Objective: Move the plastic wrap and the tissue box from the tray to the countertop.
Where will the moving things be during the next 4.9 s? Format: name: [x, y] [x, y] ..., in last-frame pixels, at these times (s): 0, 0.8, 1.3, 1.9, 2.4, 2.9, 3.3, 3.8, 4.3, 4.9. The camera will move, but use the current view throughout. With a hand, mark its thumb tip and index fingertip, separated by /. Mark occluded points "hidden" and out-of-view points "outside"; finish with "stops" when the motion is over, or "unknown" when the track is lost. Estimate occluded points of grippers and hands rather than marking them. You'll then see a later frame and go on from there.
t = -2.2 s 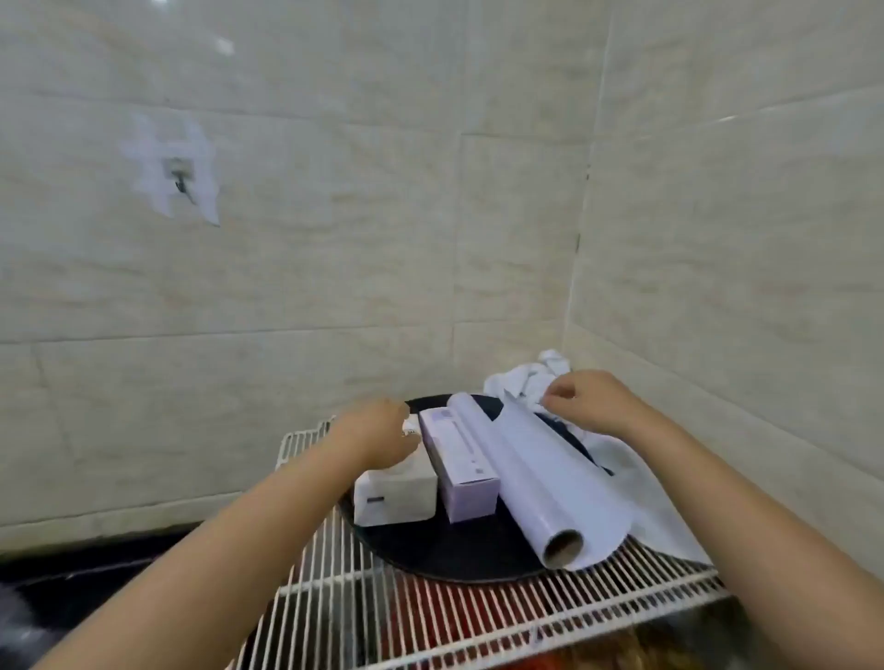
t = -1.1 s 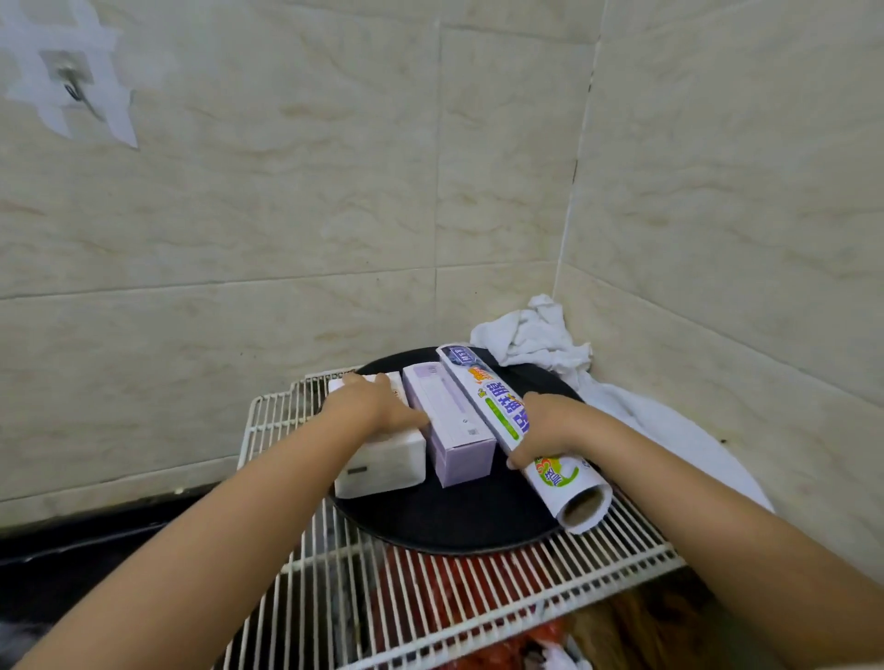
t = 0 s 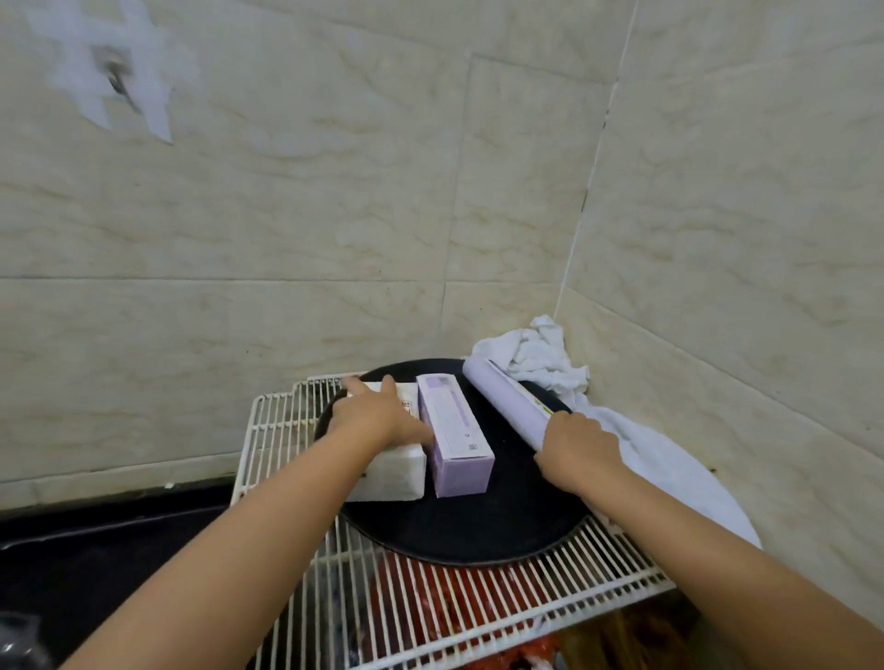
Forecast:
full white tissue pack: [384, 449] [260, 544] outside outside outside outside outside stops
thick plastic wrap roll: [532, 421] [417, 426] outside outside outside outside outside stops
printed paper wrapper: [532, 414] [421, 431] outside outside outside outside outside stops
left hand: [429, 437]/[385, 374] [289, 527]/[229, 430] outside outside outside outside outside outside [448, 517]/[423, 466] [466, 445]/[438, 407]
right hand: [540, 456]/[560, 425] [413, 451]/[452, 419] outside outside outside outside outside outside [549, 578]/[584, 497] [545, 418]/[550, 386]

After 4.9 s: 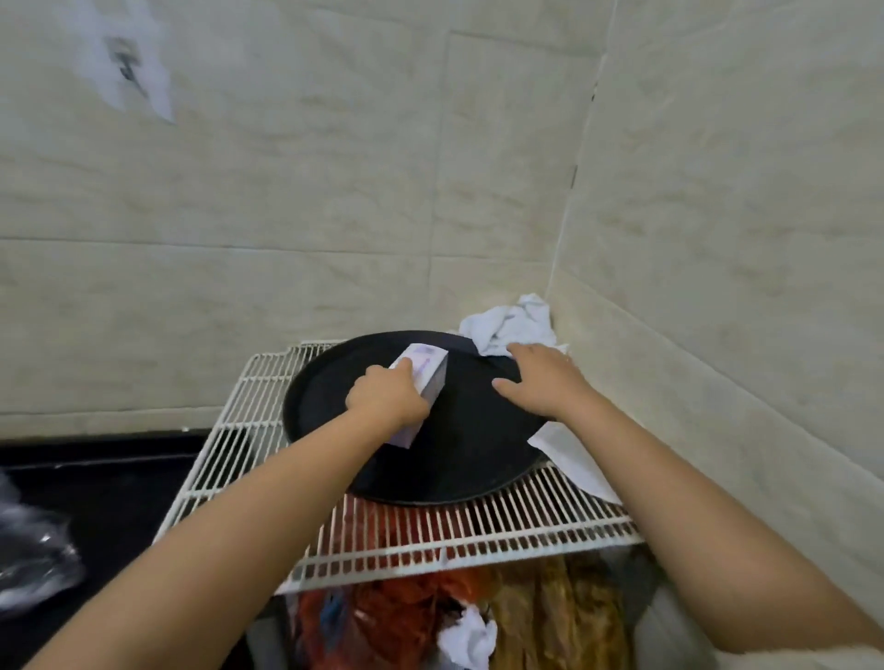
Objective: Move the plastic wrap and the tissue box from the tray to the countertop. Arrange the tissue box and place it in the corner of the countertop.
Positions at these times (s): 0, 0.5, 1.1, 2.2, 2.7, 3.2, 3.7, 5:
purple and white carton: [417, 390] [89, 422] outside outside outside outside outside hidden
left hand: [419, 401]/[401, 366] [86, 460]/[34, 423] outside outside outside outside outside unknown
right hand: [491, 380]/[508, 352] [203, 429]/[219, 386] outside outside outside outside outside outside

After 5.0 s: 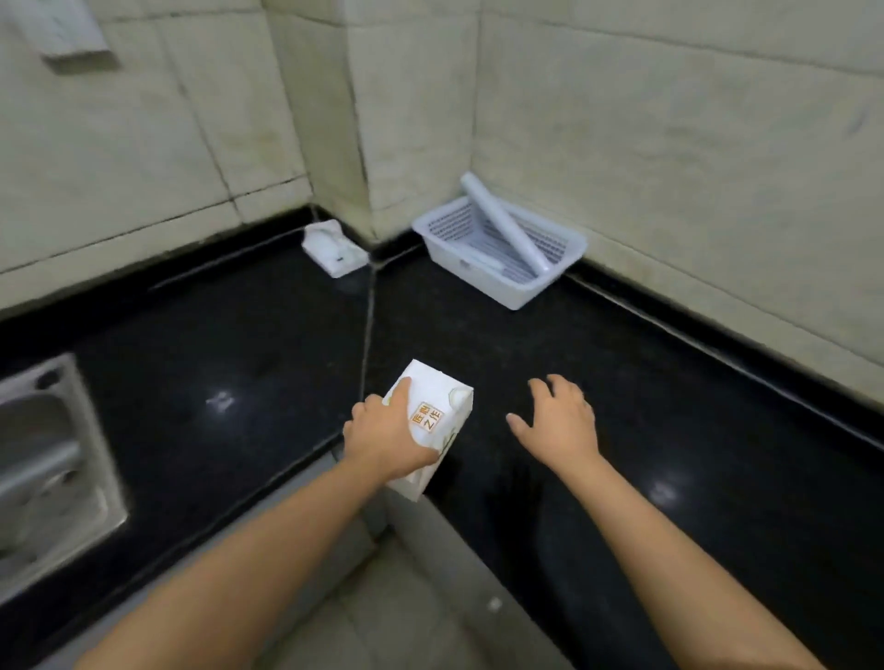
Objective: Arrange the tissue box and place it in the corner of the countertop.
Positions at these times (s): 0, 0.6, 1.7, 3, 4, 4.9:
full white tissue pack: [425, 421] [190, 357] [190, 298] [348, 247] stops
crumpled opened tissue pack: [334, 249] [334, 249] [269, 276] [265, 267] [305, 256] [310, 260]
left hand: [439, 447]/[405, 372] [201, 371]/[155, 327] [195, 300]/[160, 279] [352, 238]/[329, 233] [310, 262]/[309, 264] [348, 254]/[350, 222]
right hand: [508, 412]/[532, 381] [298, 302]/[320, 283] [276, 279]/[276, 284] [389, 252]/[392, 245] [356, 253]/[349, 245] [375, 249]/[381, 227]

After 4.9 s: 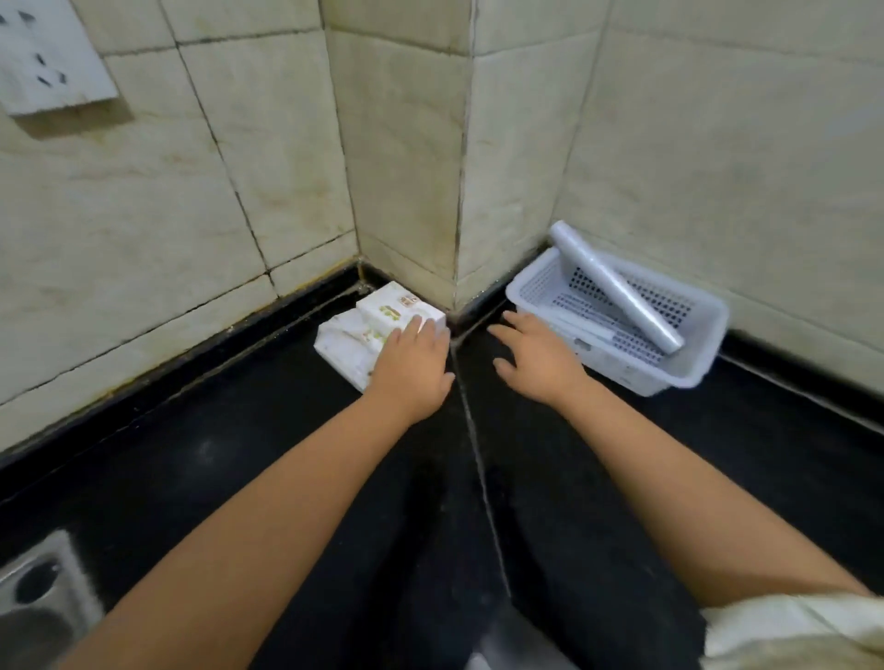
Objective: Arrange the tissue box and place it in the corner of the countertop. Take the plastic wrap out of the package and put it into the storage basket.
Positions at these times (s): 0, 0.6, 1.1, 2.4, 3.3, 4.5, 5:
thick plastic wrap roll: hidden outside outside outside outside [718, 577] [702, 566]
printed paper wrapper: hidden outside outside outside outside [730, 579] [759, 551]
left hand: [452, 368]/[443, 318] outside outside outside outside [607, 472]/[619, 456] [602, 468]/[614, 458]
right hand: [492, 359]/[488, 321] outside outside outside outside [755, 546]/[749, 556] [707, 579]/[723, 545]

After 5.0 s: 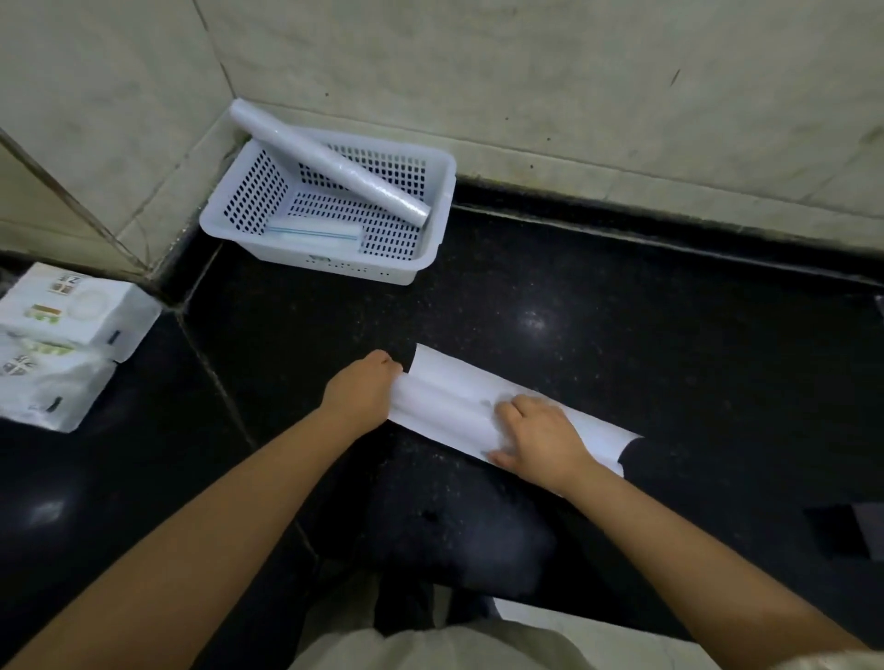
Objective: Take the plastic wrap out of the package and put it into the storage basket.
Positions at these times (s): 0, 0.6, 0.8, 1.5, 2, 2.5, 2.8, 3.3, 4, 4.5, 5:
thick plastic wrap roll: [490, 431] [480, 290] [466, 217] [479, 167] [395, 101] [355, 176] [353, 184] [351, 193] [356, 192] [342, 170] [342, 170]
thin plastic wrap roll: [331, 163] [331, 163] [331, 163] [345, 181] [328, 202] [328, 204] [332, 205] [336, 212] [320, 208] [328, 193] [328, 193]
left hand: [380, 389]/[394, 370] [314, 309]/[304, 272] [290, 246]/[286, 226] [324, 183]/[329, 136] [299, 196]/[307, 167] [253, 216]/[252, 194] [270, 170]/[263, 155] [280, 173]/[272, 151] [266, 219]/[268, 187] [288, 188]/[297, 158] [476, 311]/[481, 288]
right hand: [487, 448]/[499, 407] [463, 310]/[485, 277] [447, 217]/[471, 188] [439, 138]/[453, 123] [360, 87]/[372, 71] [336, 171]/[344, 158] [336, 176]/[335, 140] [341, 180]/[335, 142] [368, 219]/[355, 157] [379, 214]/[377, 162] [555, 305]/[562, 261]

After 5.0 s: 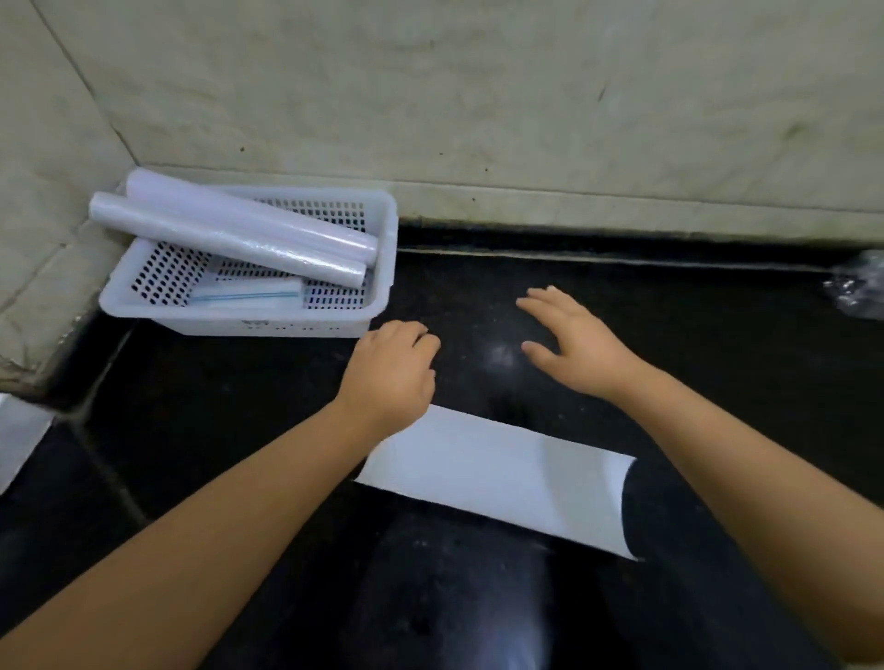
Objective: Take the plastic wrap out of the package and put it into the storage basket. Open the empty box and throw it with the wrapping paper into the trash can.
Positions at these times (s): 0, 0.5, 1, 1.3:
left hand: [432, 361]/[433, 334] [879, 494]/[846, 450] outside outside
right hand: [518, 340]/[515, 290] outside outside outside

